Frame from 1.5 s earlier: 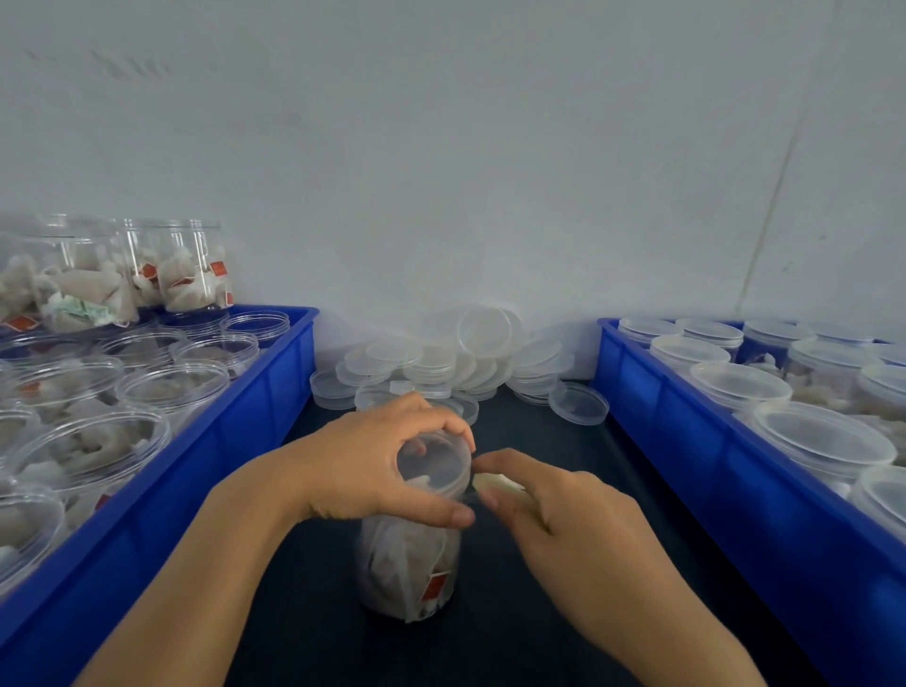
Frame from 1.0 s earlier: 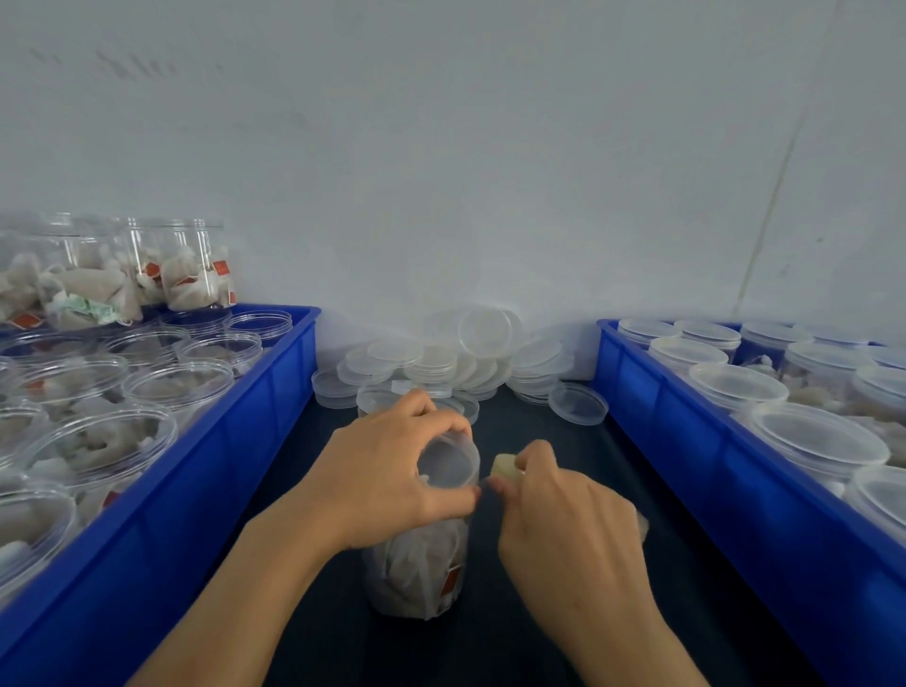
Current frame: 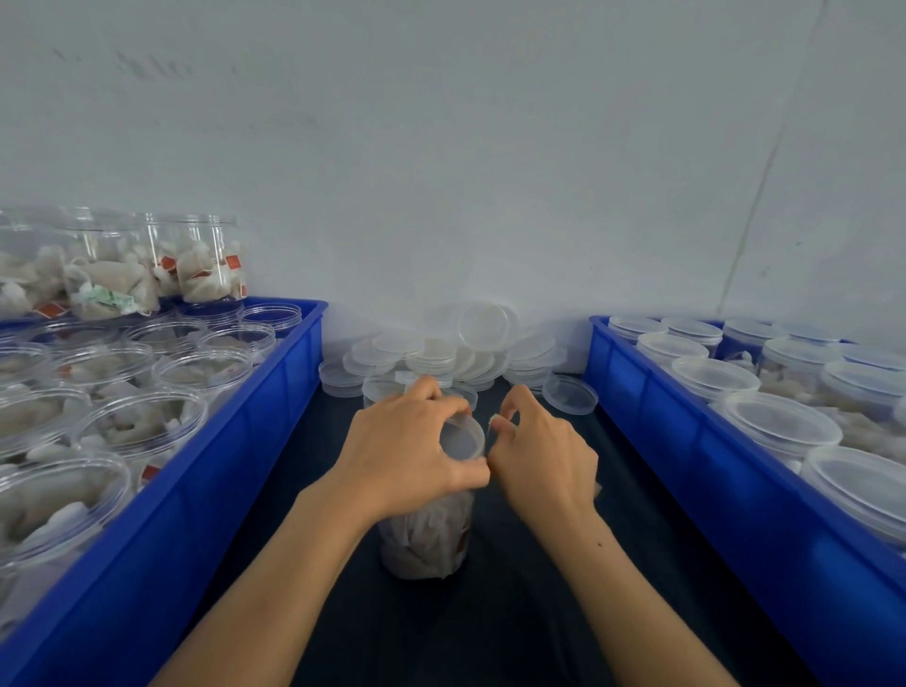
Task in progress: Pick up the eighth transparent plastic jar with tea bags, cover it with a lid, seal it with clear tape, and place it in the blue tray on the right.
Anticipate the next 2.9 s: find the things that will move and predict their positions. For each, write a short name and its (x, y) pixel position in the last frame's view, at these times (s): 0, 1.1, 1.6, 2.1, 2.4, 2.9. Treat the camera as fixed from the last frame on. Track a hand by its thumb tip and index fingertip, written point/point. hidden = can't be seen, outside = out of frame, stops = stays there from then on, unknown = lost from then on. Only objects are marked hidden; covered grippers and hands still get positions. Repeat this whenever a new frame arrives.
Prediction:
clear lidded jar of tea bags: (428, 510) (443, 519) (400, 491) (413, 484) (415, 486) (453, 457)
left hand: (493, 456)/(480, 402) (511, 471)/(505, 424) (403, 435)/(374, 374) (422, 408)/(436, 414) (426, 413)/(438, 416) (442, 359)/(458, 387)
right hand: (500, 417)/(505, 416) (495, 444)/(493, 438) (476, 480)/(470, 461) (438, 427)/(433, 392) (446, 424)/(433, 398) (471, 376)/(453, 353)

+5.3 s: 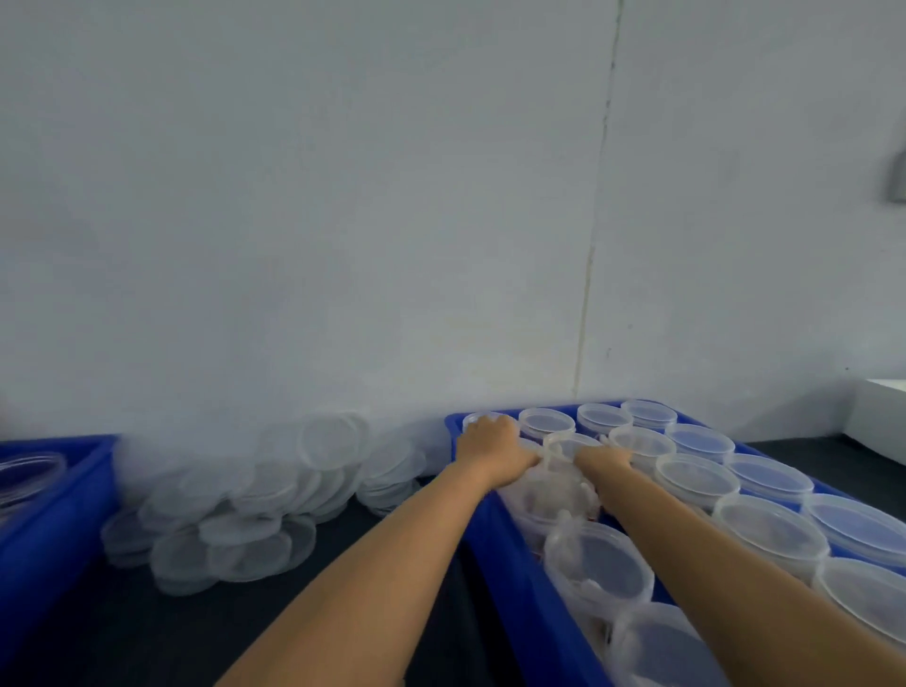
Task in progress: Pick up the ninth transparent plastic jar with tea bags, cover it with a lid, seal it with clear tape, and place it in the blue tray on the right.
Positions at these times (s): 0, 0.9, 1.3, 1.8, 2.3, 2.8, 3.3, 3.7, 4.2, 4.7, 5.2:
clear jar of tea bags with green packet: outside outside outside outside outside outside (208, 535) (187, 639) (135, 665) (107, 668) (106, 671)
left hand: (537, 452)/(509, 449) (79, 557)/(90, 565) outside outside outside outside (239, 579)/(161, 519) (237, 683)/(147, 590) outside/(100, 626) outside/(56, 636) outside/(47, 645)
right hand: (577, 457)/(599, 451) (168, 557)/(130, 555) outside outside outside outside (234, 584)/(259, 526) outside/(245, 611) outside/(183, 667) (240, 574)/(255, 538) (263, 562)/(275, 551)

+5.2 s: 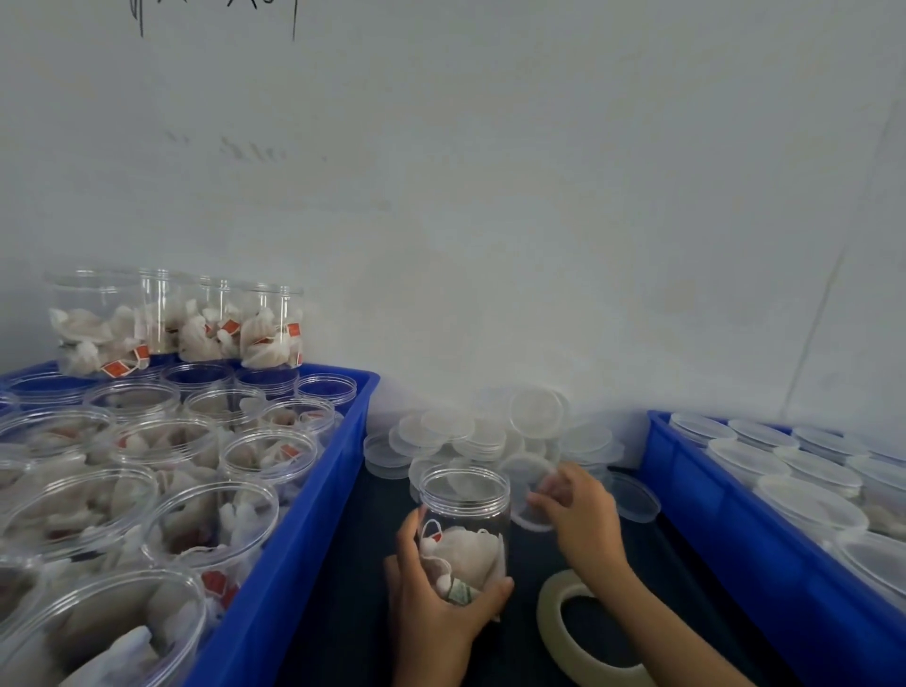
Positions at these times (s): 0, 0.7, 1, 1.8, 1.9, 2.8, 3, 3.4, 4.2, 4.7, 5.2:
clear jar of tea bags with green packet: (463, 538) (514, 552) (529, 558) (522, 569) (519, 571) (511, 576) (509, 577) stops
translucent round plastic lid: (531, 492) (573, 535) (596, 559) (607, 556) (603, 557) (588, 560) (580, 557) (577, 570) (586, 566) (578, 570) (573, 559)
left hand: (514, 586)/(422, 507) (567, 607)/(495, 488) (561, 636)/(492, 494) (560, 661)/(509, 516) (550, 665)/(511, 518) (510, 599)/(481, 528) (524, 576)/(494, 539) (474, 530)/(507, 554) (469, 527)/(510, 551) (473, 530)/(520, 565) (474, 547)/(485, 541)

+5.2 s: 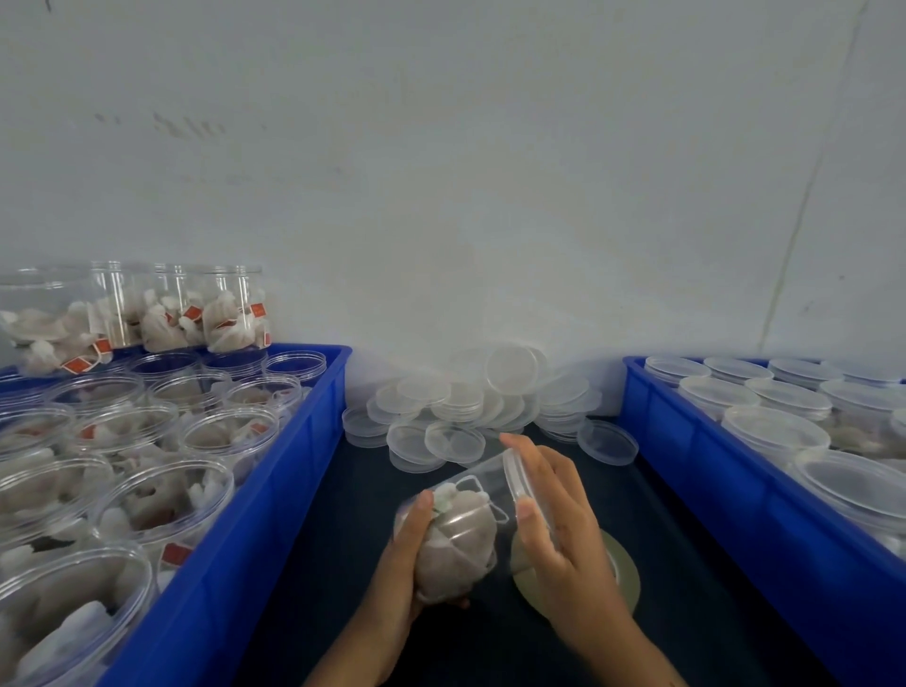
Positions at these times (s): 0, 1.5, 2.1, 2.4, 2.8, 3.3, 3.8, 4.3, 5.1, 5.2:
clear jar of tea bags with green packet: (466, 528) (492, 520) (443, 521) stops
translucent round plastic lid: (531, 501) (546, 490) (442, 466) stops
left hand: (434, 500)/(451, 494) (503, 583)/(450, 469) (490, 569)/(424, 481) (470, 507)/(400, 454) (539, 574)/(536, 532) (523, 569)/(529, 572) (531, 568)/(530, 573) (528, 571)/(529, 556) (526, 568)/(525, 577) (522, 565)/(523, 576)
right hand: (513, 496)/(497, 434) (507, 484)/(516, 436) (528, 516)/(523, 498) (525, 608)/(546, 585) (534, 580)/(548, 572) (536, 589)/(539, 575) (534, 583)/(537, 566) stops

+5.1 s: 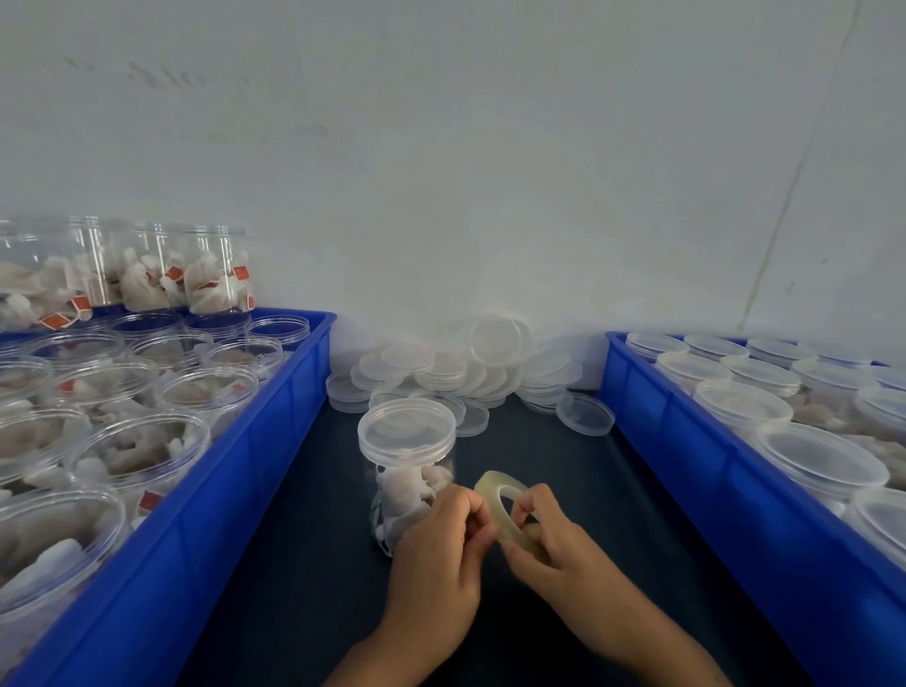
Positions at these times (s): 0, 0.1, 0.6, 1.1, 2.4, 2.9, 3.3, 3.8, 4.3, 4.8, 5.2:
roll of clear tape: (515, 516) (515, 517) (521, 519) (545, 525) (546, 470) hidden hidden hidden hidden hidden hidden
clear jar of tea bags with green packet: (409, 477) (409, 477) (409, 477) (409, 477) (432, 510) stops
translucent round plastic lid: (406, 429) (406, 429) (406, 429) (406, 429) (430, 432) stops
left hand: (493, 524)/(490, 532) (489, 522)/(488, 530) (500, 519)/(507, 494) (484, 513)/(489, 507) (454, 491)/(416, 400) (462, 488)/(427, 424) (437, 447)/(432, 442) (427, 440)/(432, 450) (430, 437)/(430, 452) (424, 436)/(425, 447) (456, 451)/(421, 413)
right hand: (496, 538)/(502, 525) (497, 533)/(504, 521) (507, 520)/(489, 516) (508, 510)/(507, 506) (495, 465)/(522, 509) (465, 434)/(493, 485) (457, 433)/(462, 477) (463, 431)/(483, 480) (463, 433)/(478, 478) (454, 430)/(453, 467) (454, 433)/(472, 480)

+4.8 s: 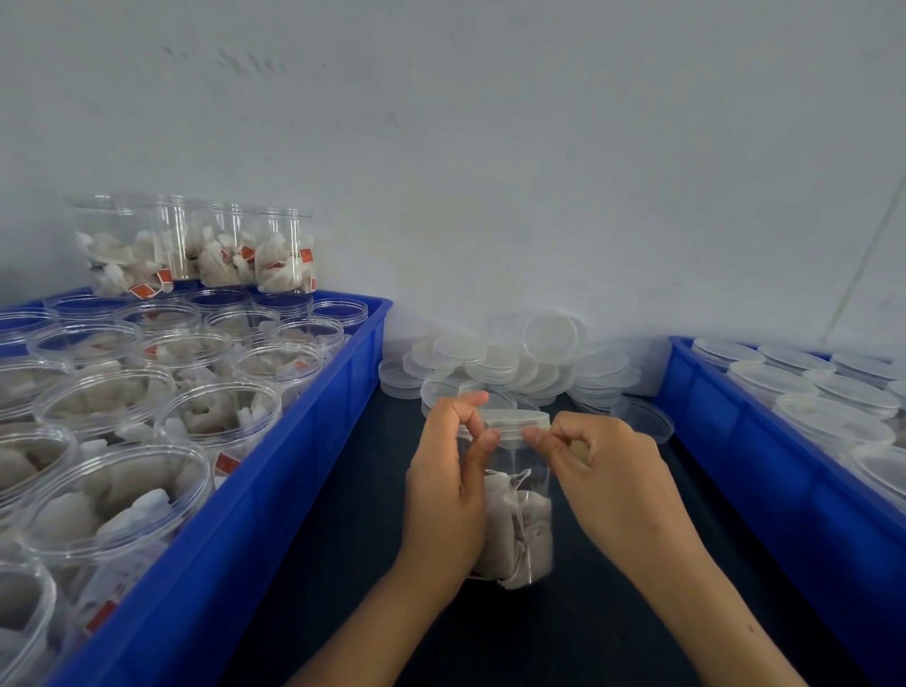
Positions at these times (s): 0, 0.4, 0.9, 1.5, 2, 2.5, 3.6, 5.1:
roll of clear tape: hidden hidden (632, 473) (593, 485) (562, 495) (548, 490) (571, 463) (558, 474)
clear jar of tea bags with green packet: (505, 500) (503, 501) (482, 500) (476, 503) (479, 495) (460, 490) (471, 508) (470, 500)
translucent round plastic lid: (504, 422) (500, 423) (490, 426) (495, 434) (498, 427) (468, 419) (482, 430) (478, 424)
left hand: (488, 424)/(489, 436) (525, 441)/(487, 400) (527, 457)/(482, 413) (510, 472)/(449, 395) (465, 416)/(475, 407) (514, 428)/(459, 407) (499, 440)/(478, 413) (515, 434)/(443, 413)
right hand: (521, 421)/(521, 457) (521, 423)/(539, 473) (539, 447)/(535, 442) (539, 451)/(528, 451) (541, 436)/(510, 389) (517, 449)/(523, 399) (545, 439)/(522, 398) (523, 457)/(517, 423)

